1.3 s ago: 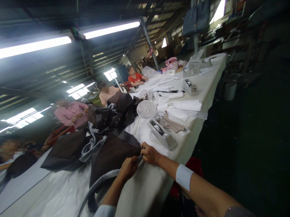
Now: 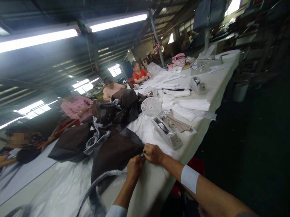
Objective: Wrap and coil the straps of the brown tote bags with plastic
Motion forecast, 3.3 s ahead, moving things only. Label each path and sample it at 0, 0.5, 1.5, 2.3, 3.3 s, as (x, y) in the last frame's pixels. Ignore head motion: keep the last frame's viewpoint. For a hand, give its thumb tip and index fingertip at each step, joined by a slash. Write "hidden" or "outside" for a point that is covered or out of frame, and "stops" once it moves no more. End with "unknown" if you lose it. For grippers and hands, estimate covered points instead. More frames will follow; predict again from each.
plastic-sleeved bag strap: (103, 176) (100, 179) (115, 174) (113, 182) (75, 208)
left hand: (142, 158)/(142, 162) (139, 167)/(138, 166) (115, 186)/(108, 181) (112, 188)/(107, 191) outside

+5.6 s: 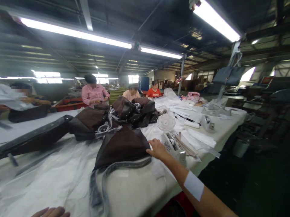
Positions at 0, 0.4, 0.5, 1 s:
plastic-sleeved bag strap: (107, 175) (107, 175) outside outside
right hand: (149, 150)/(149, 142) (155, 150)/(153, 143) (145, 148)/(143, 142) outside

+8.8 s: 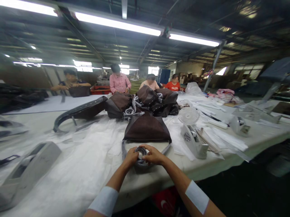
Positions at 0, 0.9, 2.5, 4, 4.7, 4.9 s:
plastic-sleeved bag strap: (142, 156) (143, 152) (138, 145) (138, 144) (142, 147) (142, 147)
right hand: (144, 159)/(140, 149) (142, 151)/(145, 152) (142, 149)/(140, 148) (144, 151)/(146, 148) (146, 148)/(146, 151) (149, 147)/(148, 150)

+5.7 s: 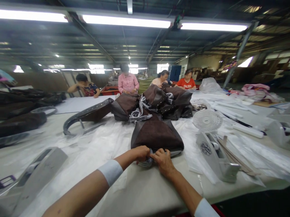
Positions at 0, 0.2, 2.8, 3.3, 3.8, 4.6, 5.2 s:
brown tote bag: (157, 134) (157, 134) (157, 134) (162, 138) (160, 137) (162, 133) (163, 130)
plastic-sleeved bag strap: (147, 160) (147, 159) hidden (153, 159) (155, 162) (158, 154) (161, 148)
tan paper strip: hidden hidden (230, 143) (196, 155) (153, 168) (168, 176) (162, 166)
right hand: (156, 159)/(149, 155) (157, 160)/(149, 156) (236, 144)/(238, 147) unknown

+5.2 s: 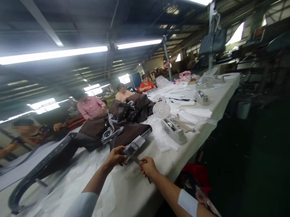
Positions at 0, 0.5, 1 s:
plastic-sleeved bag strap: (130, 151) (133, 154) (132, 160)
left hand: (128, 156)/(127, 150) (130, 159)/(128, 151) (130, 167)/(129, 159)
right hand: (141, 162)/(140, 162) (136, 158)/(136, 159) (134, 163)/(137, 165)

